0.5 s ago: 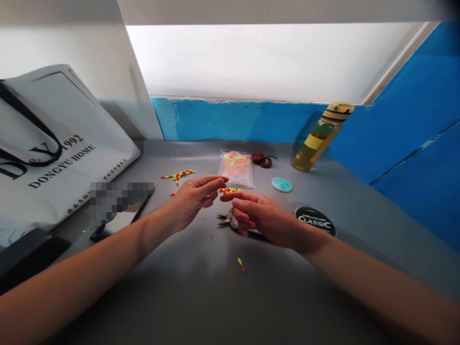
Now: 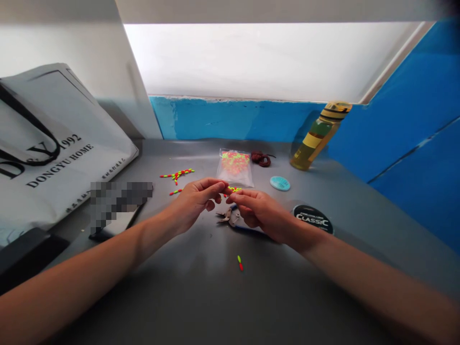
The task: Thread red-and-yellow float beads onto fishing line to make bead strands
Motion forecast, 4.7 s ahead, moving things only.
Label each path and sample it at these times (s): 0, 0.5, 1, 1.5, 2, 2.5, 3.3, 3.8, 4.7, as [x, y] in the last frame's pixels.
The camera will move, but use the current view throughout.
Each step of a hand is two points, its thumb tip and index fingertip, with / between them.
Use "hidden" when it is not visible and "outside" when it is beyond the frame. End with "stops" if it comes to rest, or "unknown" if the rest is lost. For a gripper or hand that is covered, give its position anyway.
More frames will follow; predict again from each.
short red-and-yellow bead strand on fishing line: [240, 264] [241, 262] [247, 255] stops
left hand: [226, 184]/[228, 189] [225, 186]/[227, 192] [232, 201]/[233, 204] [234, 210]/[234, 212] [233, 211]/[231, 211] [232, 213]/[230, 215] [230, 216]/[229, 220] [222, 190]/[221, 191] [220, 202]/[220, 200]
right hand: [229, 196]/[227, 203] [227, 201]/[225, 203] [232, 209]/[232, 212] [234, 215]/[235, 220] [235, 217]/[234, 221] [235, 217]/[235, 220] [235, 217]/[236, 220] [227, 228]/[229, 232] [242, 222]/[244, 225]

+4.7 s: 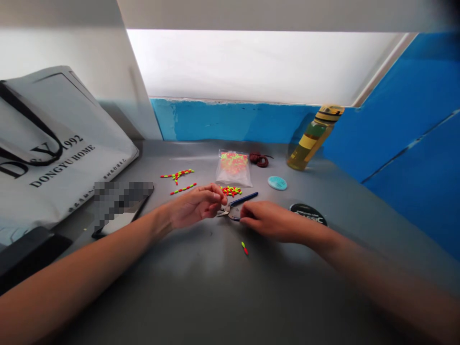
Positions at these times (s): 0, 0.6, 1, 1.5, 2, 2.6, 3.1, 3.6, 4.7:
blue-handled pliers: [236, 210] [254, 179] [250, 184] [239, 196] [249, 185] [257, 181] [257, 179] [254, 182] [242, 189]
short red-and-yellow bead strand on fishing line: [244, 248] [245, 248] [245, 248] [245, 248] [242, 247] [237, 237] [243, 242] [250, 243] [250, 243]
left hand: [221, 200]/[220, 198] [225, 203]/[222, 200] [228, 195]/[224, 194] [227, 194]/[224, 193] [232, 197]/[230, 205] [242, 222]/[243, 225] [247, 237]/[248, 236] [247, 228]/[249, 225] [219, 203]/[223, 203]
right hand: [242, 221]/[244, 223] [255, 189]/[247, 183] [244, 193]/[238, 184] [238, 203]/[233, 196] [242, 191]/[242, 197] [248, 186]/[249, 188] [248, 186]/[249, 188] [246, 185]/[249, 192] [238, 193]/[239, 200]

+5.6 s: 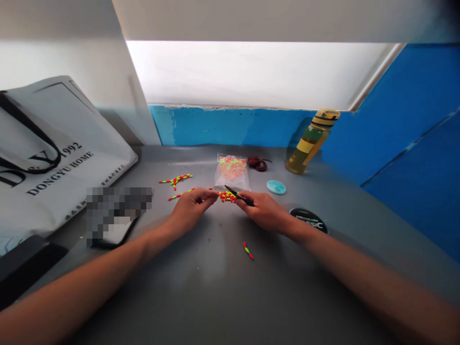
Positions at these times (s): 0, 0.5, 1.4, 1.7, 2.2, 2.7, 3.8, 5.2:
blue-handled pliers: [239, 196] [237, 208] [237, 209] [237, 209] [237, 210] [237, 209] [237, 209] [232, 218]
left hand: [216, 200]/[219, 199] [216, 190]/[213, 188] [219, 192]/[218, 191] [219, 192]/[218, 191] [220, 192]/[219, 191] [219, 192]/[218, 190] [221, 191]/[221, 194] [227, 194]/[227, 199]
right hand: [234, 203]/[232, 207] [233, 214]/[232, 221] [235, 216]/[231, 223] [235, 217]/[231, 223] [234, 217]/[230, 224] [234, 217]/[231, 224] [234, 217]/[230, 223] [225, 226]/[227, 206]

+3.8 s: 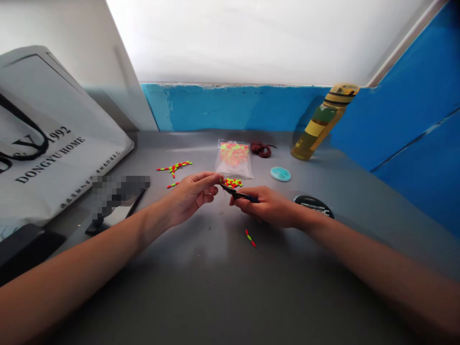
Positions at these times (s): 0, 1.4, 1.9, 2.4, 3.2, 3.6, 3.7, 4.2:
blue-handled pliers: [239, 195] [234, 203] [237, 212] stops
short red-and-yellow bead strand on fishing line: [250, 238] [250, 239] [253, 236] [253, 235] [255, 229] stops
left hand: [221, 175]/[222, 179] [228, 178]/[228, 184] [221, 171]/[221, 176] [222, 176]/[222, 181] [216, 165]/[217, 170] [229, 173]/[228, 178] [229, 174]/[228, 178] [221, 168]/[219, 172]
right hand: [236, 203]/[231, 209] [226, 212]/[228, 192] [233, 199]/[217, 187] [229, 190]/[226, 200] [232, 203]/[227, 186] [227, 206]/[215, 173] [222, 213]/[210, 185] [228, 188]/[219, 194]

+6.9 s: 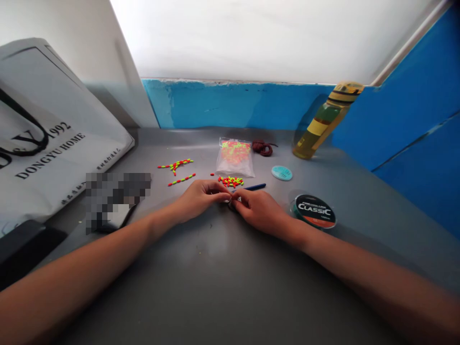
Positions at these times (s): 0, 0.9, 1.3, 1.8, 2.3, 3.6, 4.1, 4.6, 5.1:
blue-handled pliers: [241, 195] [241, 195] [236, 200] [242, 201] [262, 162] [244, 183] [242, 191] [242, 182] [255, 171]
short red-and-yellow bead strand on fishing line: hidden [212, 216] [211, 216] [212, 218] [257, 208] [227, 212] stops
left hand: [231, 196]/[232, 197] [217, 181]/[210, 183] [213, 176]/[208, 180] [207, 168]/[204, 172] [210, 166]/[206, 174] [231, 186]/[223, 189] [231, 189]/[226, 191] [228, 180]/[229, 191] [232, 190]/[231, 201]
right hand: [234, 202]/[231, 205] [243, 179]/[246, 197] [240, 213]/[243, 215] [246, 209]/[243, 202] [263, 161]/[264, 174] [249, 192]/[247, 186] [241, 197]/[242, 200] [239, 190]/[244, 202] [246, 180]/[251, 189]

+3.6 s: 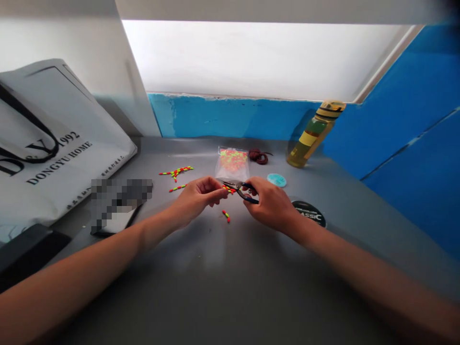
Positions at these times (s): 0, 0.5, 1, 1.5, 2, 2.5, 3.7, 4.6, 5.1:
blue-handled pliers: [241, 190] [240, 197] [239, 189] [252, 179] [256, 176] [257, 177] [249, 178] stops
short red-and-yellow bead strand on fishing line: [226, 217] [226, 216] [226, 216] [225, 217] [225, 219] [229, 227] [220, 221] stops
left hand: [230, 192]/[222, 195] [229, 195]/[225, 197] [227, 187]/[228, 197] [231, 196]/[230, 206] [233, 205]/[234, 213] [238, 215]/[238, 221] [220, 199]/[226, 193] [218, 198]/[225, 193] [215, 196]/[215, 197]
right hand: [247, 198]/[244, 192] [239, 203]/[240, 206] [237, 196]/[242, 208] [244, 187]/[248, 195] [247, 183]/[251, 191] [247, 183]/[251, 191] [240, 187]/[246, 195] stops

